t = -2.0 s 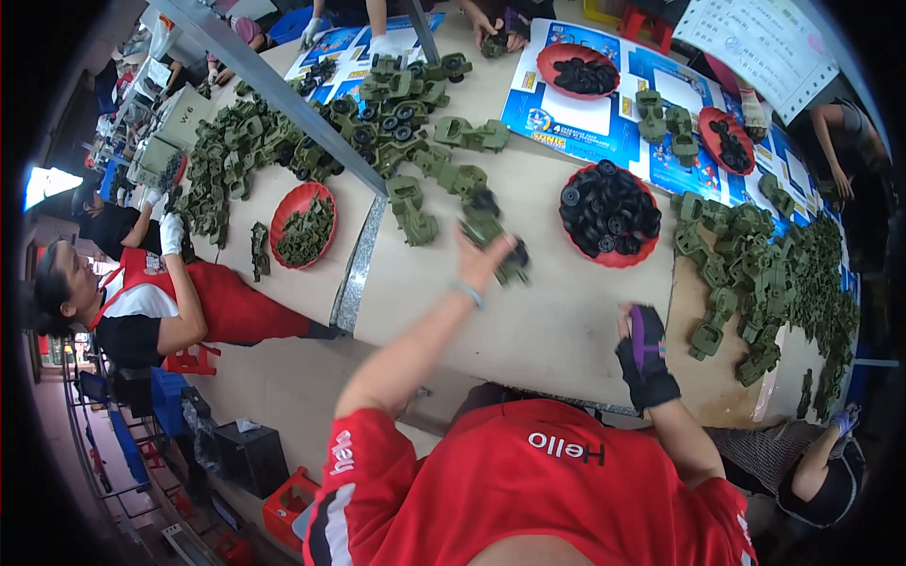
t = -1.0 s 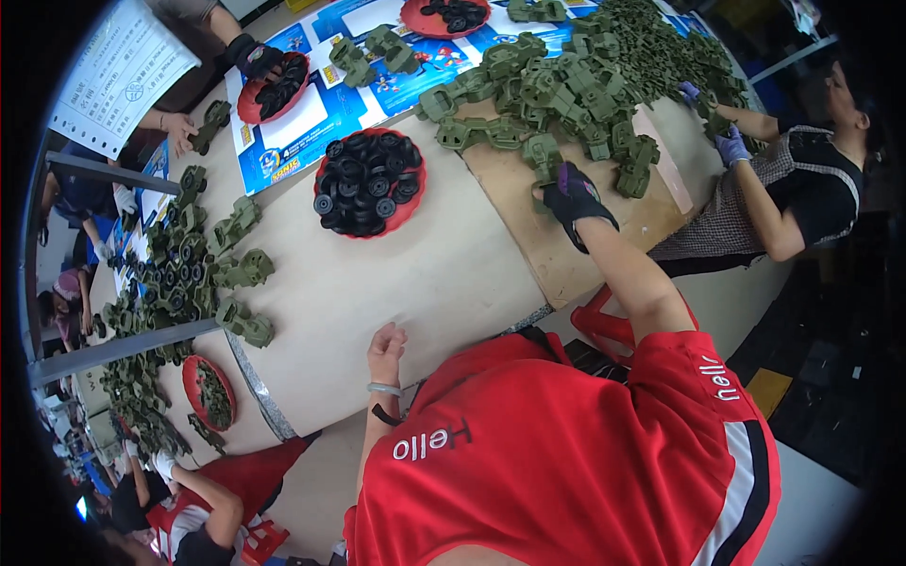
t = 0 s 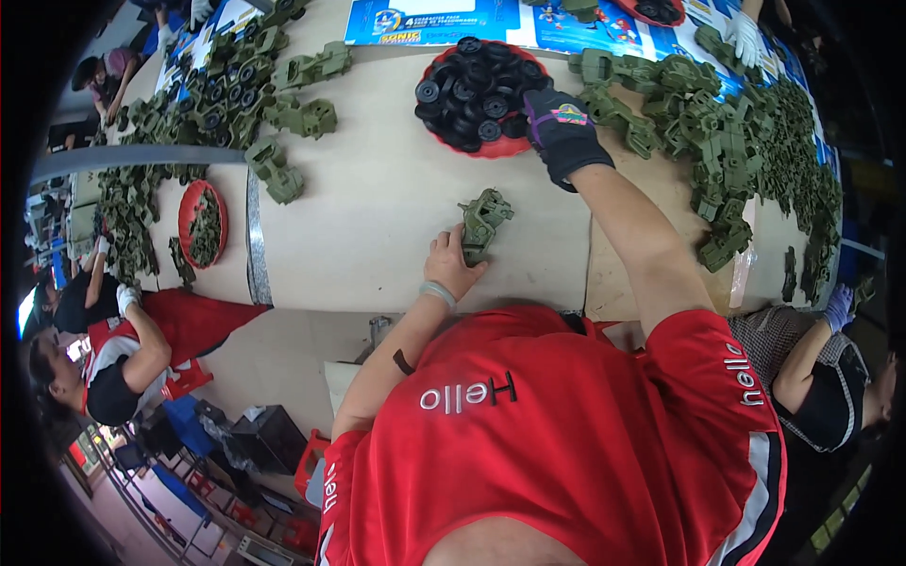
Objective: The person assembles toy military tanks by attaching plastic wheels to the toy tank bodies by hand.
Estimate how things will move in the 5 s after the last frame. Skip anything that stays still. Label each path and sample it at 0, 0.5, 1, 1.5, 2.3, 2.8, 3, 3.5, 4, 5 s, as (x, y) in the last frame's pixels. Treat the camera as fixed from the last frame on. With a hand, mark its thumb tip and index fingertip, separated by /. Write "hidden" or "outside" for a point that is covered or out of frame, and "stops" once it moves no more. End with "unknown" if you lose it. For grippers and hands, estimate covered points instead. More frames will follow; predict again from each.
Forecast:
green toy vehicle body: (483, 224) (481, 224) (482, 226) (484, 228) (487, 241) (487, 252) (486, 245) (467, 244) (473, 239) (478, 250)
black plastic wheel: hidden (541, 213) (510, 215) (502, 215) hidden hidden hidden (436, 219) (431, 214) hidden
black plastic wheel: hidden hidden hidden hidden hidden hidden hidden hidden (528, 197) (502, 240)
left hand: (482, 265)/(460, 222) (485, 264)/(459, 230) (491, 259)/(462, 238) (493, 261)/(466, 240) (496, 263)/(469, 240) (497, 269)/(473, 241) (496, 268)/(472, 242) (485, 246)/(475, 251) (454, 244)/(436, 198) (469, 267)/(458, 235)
right hand: (534, 115)/(535, 104) (552, 218)/(559, 206) (519, 230)/(509, 203) (512, 230)/(498, 201) (469, 210)/(461, 196) (469, 217)/(465, 209) (477, 194)/(478, 183) (506, 137)/(510, 117) (528, 190)/(526, 183) (503, 236)/(502, 227)

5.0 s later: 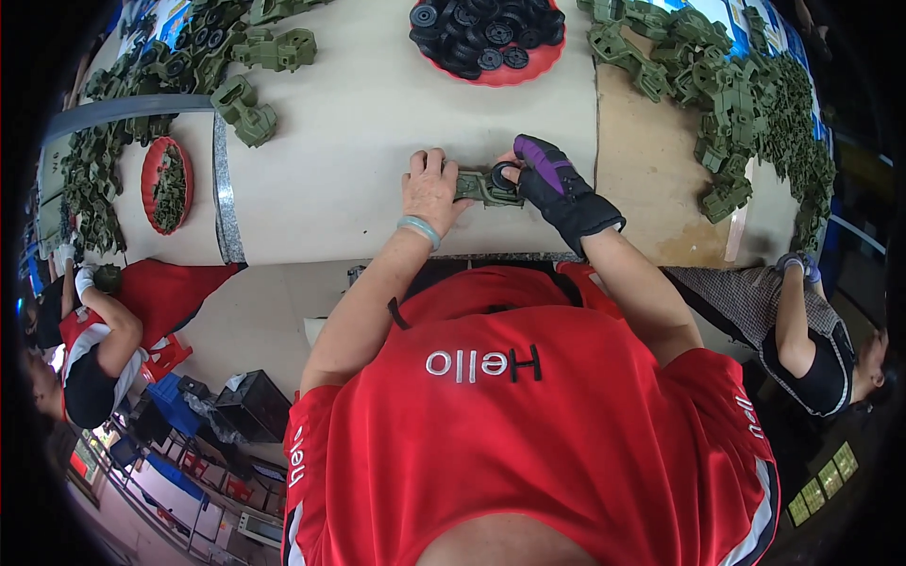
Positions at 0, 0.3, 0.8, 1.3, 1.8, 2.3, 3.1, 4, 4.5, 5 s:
green toy vehicle body: (474, 187) (477, 196) (474, 200) (474, 202) (481, 200) (450, 192) (458, 180) (452, 213) (454, 202) (445, 185)
black plastic wheel: hidden hidden hidden hidden hidden hidden (478, 174) hidden hidden (420, 164)
left hand: (465, 205)/(453, 170) (464, 214)/(455, 179) (466, 214)/(459, 180) (468, 219)/(459, 184) (465, 219)/(458, 176) (428, 181)/(418, 167) (462, 216)/(438, 182) (469, 224)/(443, 190) (469, 219)/(439, 193) (427, 217)/(396, 199)
right hand: (506, 170)/(503, 161) (509, 183)/(511, 174) (481, 177)/(475, 161) (481, 183)/(479, 164) (505, 83)/(509, 66) (522, 50)/(516, 33) (471, 175)/(471, 157) (431, 181)/(423, 166) (429, 143)/(435, 128) (477, 49)/(486, 39)

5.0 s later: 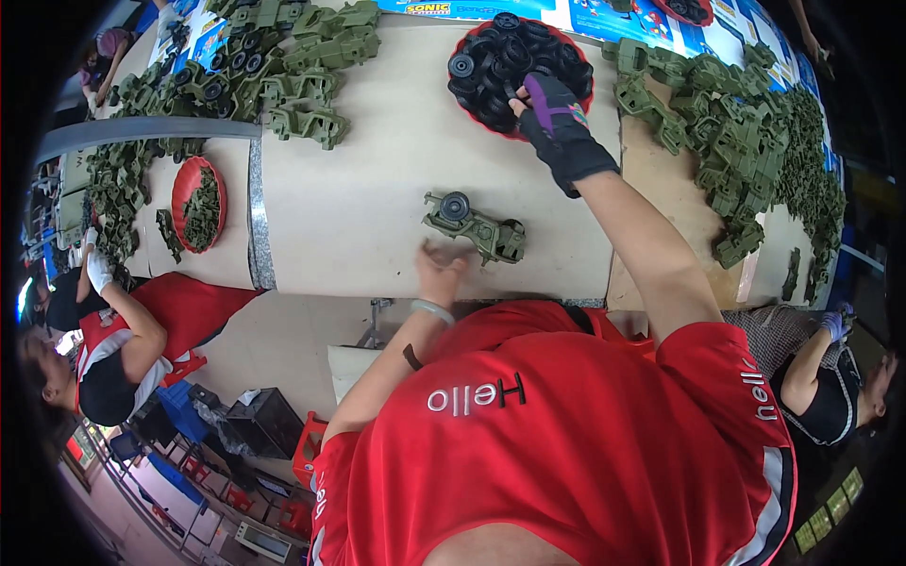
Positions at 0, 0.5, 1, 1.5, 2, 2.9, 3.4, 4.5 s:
green toy vehicle body: (477, 229) (491, 232) (495, 234) (489, 237) (489, 233) (203, 48) hidden hidden
green toy vehicle body: (651, 112) (651, 112) (651, 112) (651, 112) (651, 112) (651, 112) (651, 112) (533, 206)
left hand: (459, 258)/(430, 238) (466, 246)/(472, 197) (472, 247)/(471, 197) (475, 249)/(475, 204) (476, 248)/(476, 203) (218, 40)/(194, 82) (363, 157)/(358, 141) (534, 240)/(508, 181)
right hand: (516, 103)/(525, 94) (539, 253)/(522, 221) (534, 252)/(521, 222) (504, 227)/(502, 208) (504, 228)/(495, 212) (559, 272)/(567, 277) (641, 233)/(648, 212) (579, 169)/(582, 156)

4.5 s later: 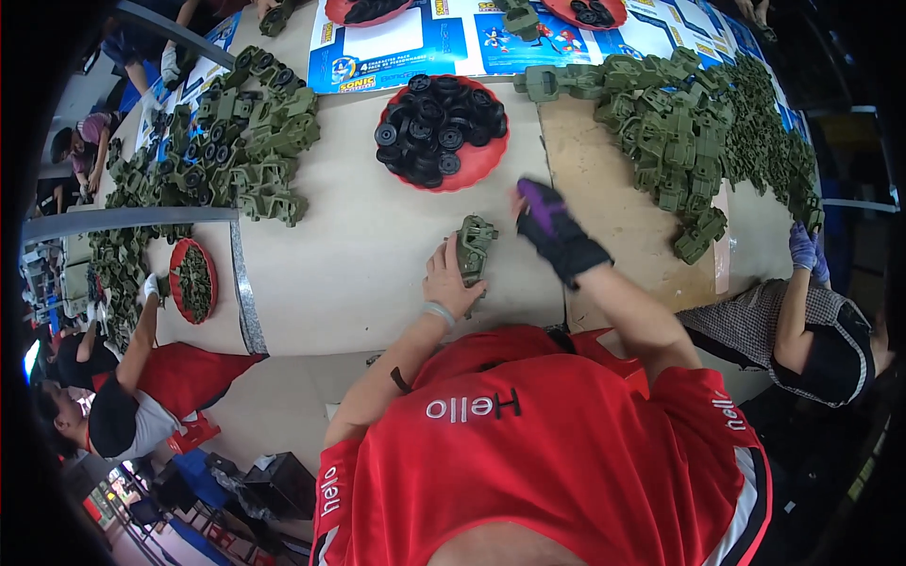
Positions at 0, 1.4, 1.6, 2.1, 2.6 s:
green toy vehicle body: (474, 250) (455, 267) (457, 264) (459, 263) (455, 284)
black plastic wheel: hidden (509, 242) (477, 261) (469, 261) hidden
left hand: (485, 281)/(448, 232) (455, 302)/(432, 244) (457, 301)/(431, 243) (459, 301)/(435, 243) (459, 302)/(443, 261)
right hand: (510, 205)/(512, 191) (516, 255)/(513, 236) (483, 276)/(474, 249) (475, 279)/(463, 249) (434, 263)/(431, 249)

